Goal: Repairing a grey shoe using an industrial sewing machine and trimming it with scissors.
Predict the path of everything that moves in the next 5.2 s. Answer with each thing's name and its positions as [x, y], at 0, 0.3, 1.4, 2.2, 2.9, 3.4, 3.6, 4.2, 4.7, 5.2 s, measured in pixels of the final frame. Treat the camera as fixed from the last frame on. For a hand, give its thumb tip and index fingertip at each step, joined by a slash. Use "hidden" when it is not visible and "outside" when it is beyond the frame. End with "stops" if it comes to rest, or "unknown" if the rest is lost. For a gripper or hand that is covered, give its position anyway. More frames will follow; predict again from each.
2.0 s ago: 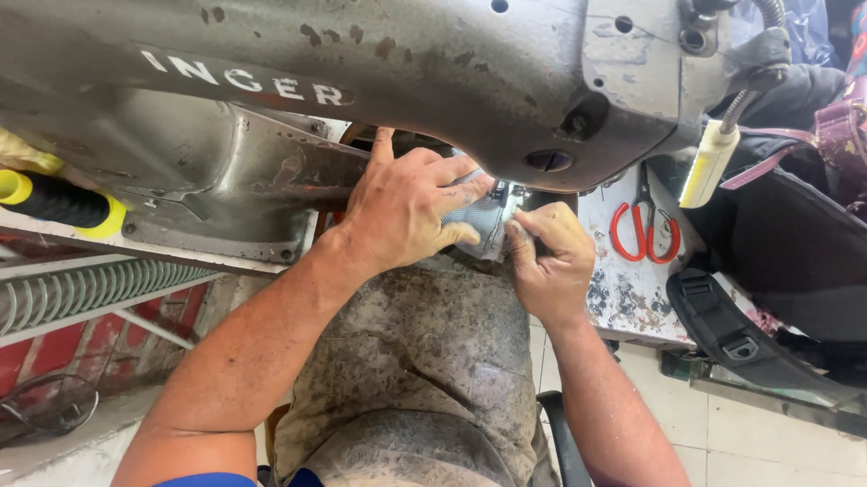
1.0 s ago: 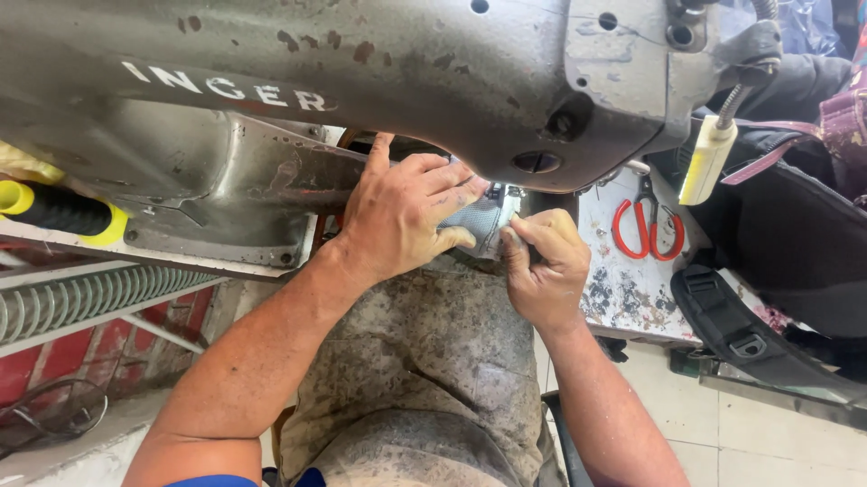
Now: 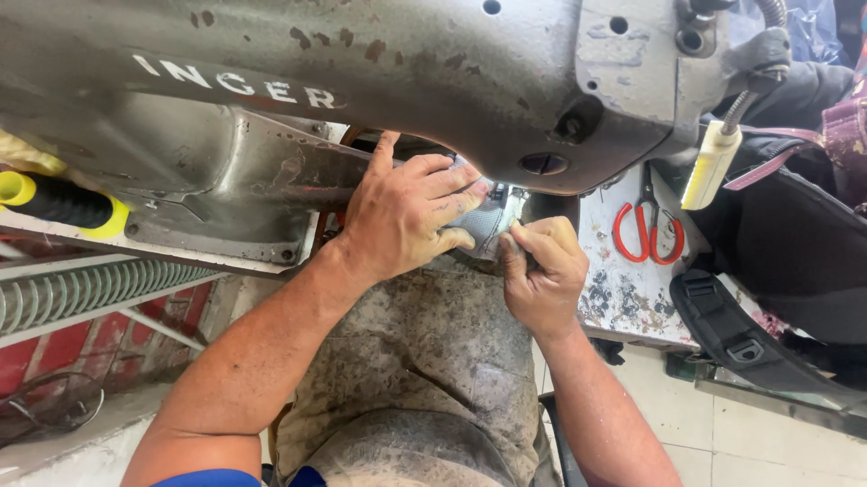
grey mesh sneaker: [482, 222] [484, 218] [483, 202] [482, 225] [476, 222] [466, 218] [464, 221] [468, 220] [481, 219] [479, 210]
left hand: [475, 240]/[483, 191] [471, 241]/[482, 193] [458, 239]/[479, 199] [488, 217]/[490, 165] [489, 205]/[481, 174] [475, 207]/[474, 190] [476, 202]/[475, 185] [479, 195]/[474, 176] [483, 198]/[495, 167] [486, 236]/[488, 185]
right hand: [504, 234]/[512, 226] [502, 236]/[510, 228] [495, 243]/[501, 239] [505, 226]/[510, 243] [506, 221]/[520, 233] [500, 222]/[517, 236] [499, 223]/[516, 237] [508, 213]/[525, 226] [512, 204]/[526, 213] [491, 251]/[509, 221]

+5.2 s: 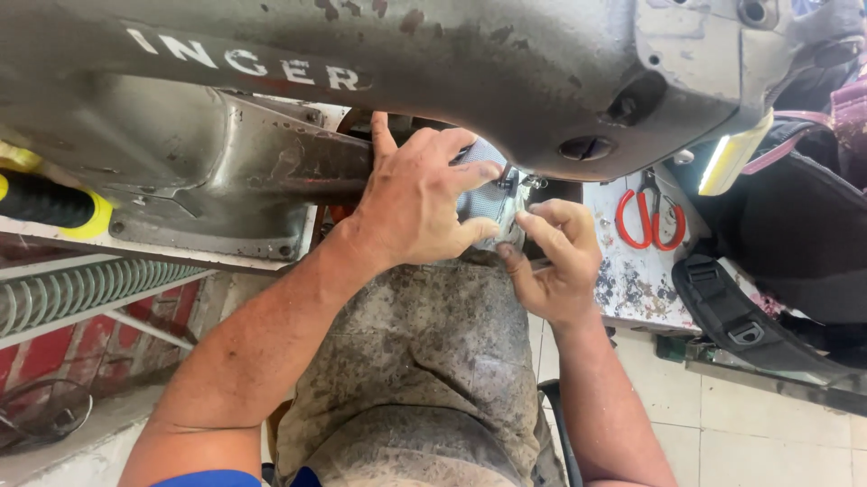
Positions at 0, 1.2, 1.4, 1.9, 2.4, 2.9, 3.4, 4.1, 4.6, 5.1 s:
left hand: [494, 227]/[495, 174] [502, 223]/[494, 160] [493, 223]/[491, 171] [491, 218]/[495, 170] [495, 213]/[497, 156] [494, 210]/[495, 157] [494, 207]/[491, 163] [499, 211]/[497, 166] [503, 202]/[500, 159] [503, 195]/[495, 150]
right hand: [501, 242]/[520, 211] [499, 243]/[526, 205] [496, 238]/[522, 206] [499, 233]/[514, 217] [509, 228]/[517, 207] [494, 223]/[499, 153] [491, 218]/[494, 172] [508, 231]/[518, 212] [512, 221]/[521, 203] [515, 213]/[525, 194]

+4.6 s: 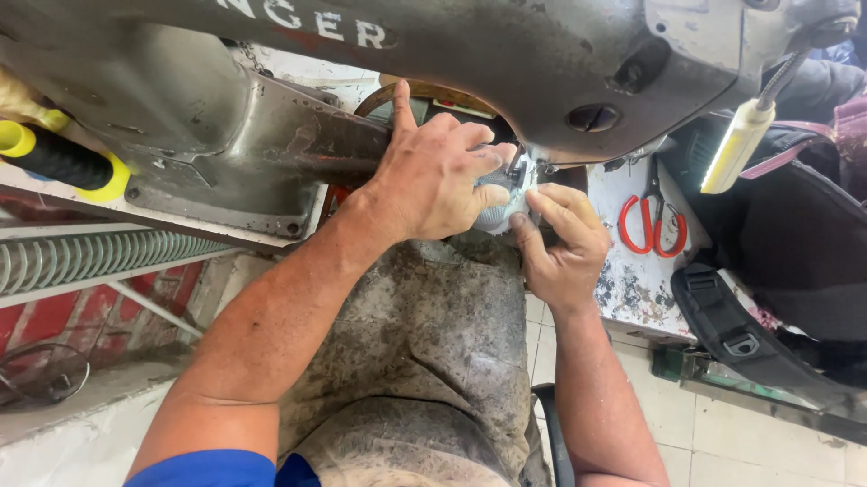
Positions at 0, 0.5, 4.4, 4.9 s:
grey mesh sneaker: [499, 193] [497, 200] [481, 315] [494, 322]
right hand: [519, 211]/[528, 193] [522, 204]/[533, 185] [520, 324]/[536, 306] [622, 265]/[619, 272]

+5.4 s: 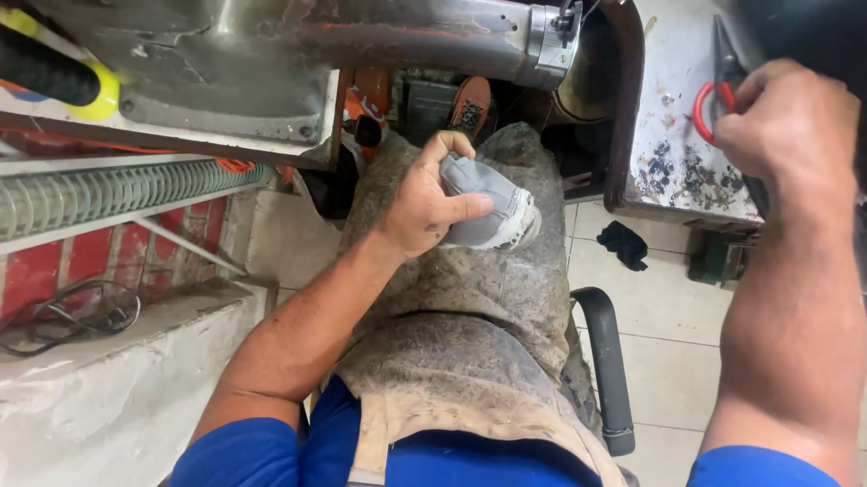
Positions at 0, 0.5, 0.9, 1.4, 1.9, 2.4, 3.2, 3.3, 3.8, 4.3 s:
grey mesh sneaker: [488, 206] [490, 197] [488, 201] [495, 199] [495, 191] [514, 182] [422, 256] [421, 256] [416, 264] [436, 268]
red-handled scissors: [725, 89] [567, 244] [558, 234] [587, 245] [562, 245] [558, 203] [542, 233] [546, 217] [526, 198] [530, 242]
left hand: [488, 203]/[469, 160] [496, 197]/[474, 155] [495, 190]/[472, 152] [499, 198]/[478, 161] [485, 198]/[486, 138] [478, 213]/[479, 147] [444, 226]/[429, 146] [445, 227]/[430, 146] [456, 243]/[455, 163] [469, 224]/[470, 214]
right hand: [734, 134]/[731, 105] [561, 294]/[588, 237] [559, 258]/[574, 230] [557, 275]/[600, 224] [536, 260]/[571, 226] [525, 205]/[559, 184] [538, 251]/[566, 221] [548, 232]/[574, 198] [545, 200]/[554, 182] [547, 257]/[553, 238]

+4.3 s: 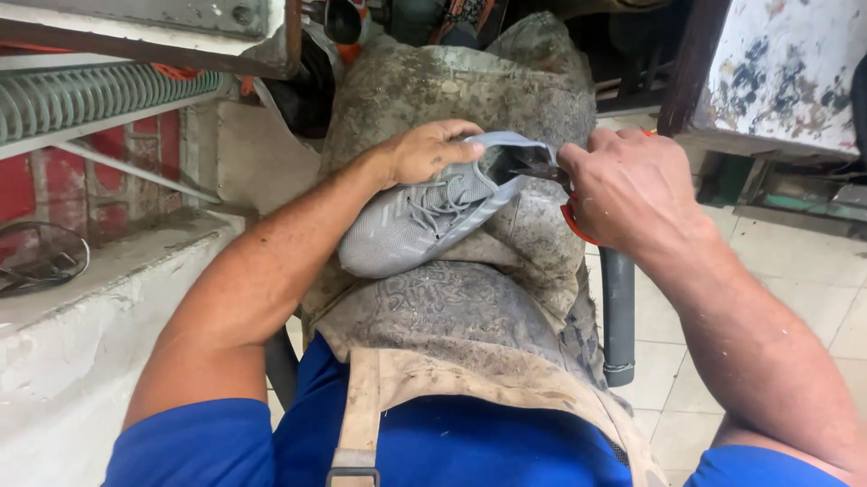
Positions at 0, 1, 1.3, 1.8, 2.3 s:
red-handled scissors: [564, 181] [532, 172] [520, 171] [499, 152] [667, 173]
left hand: [484, 155]/[482, 140] [471, 152]/[461, 152] [453, 150]/[450, 150] [457, 154]/[451, 154] [446, 164]/[444, 129]
right hand: [577, 196]/[587, 174] [548, 174]/[546, 172] [538, 170]/[536, 172] [513, 162]/[510, 164] [665, 194]/[671, 144]

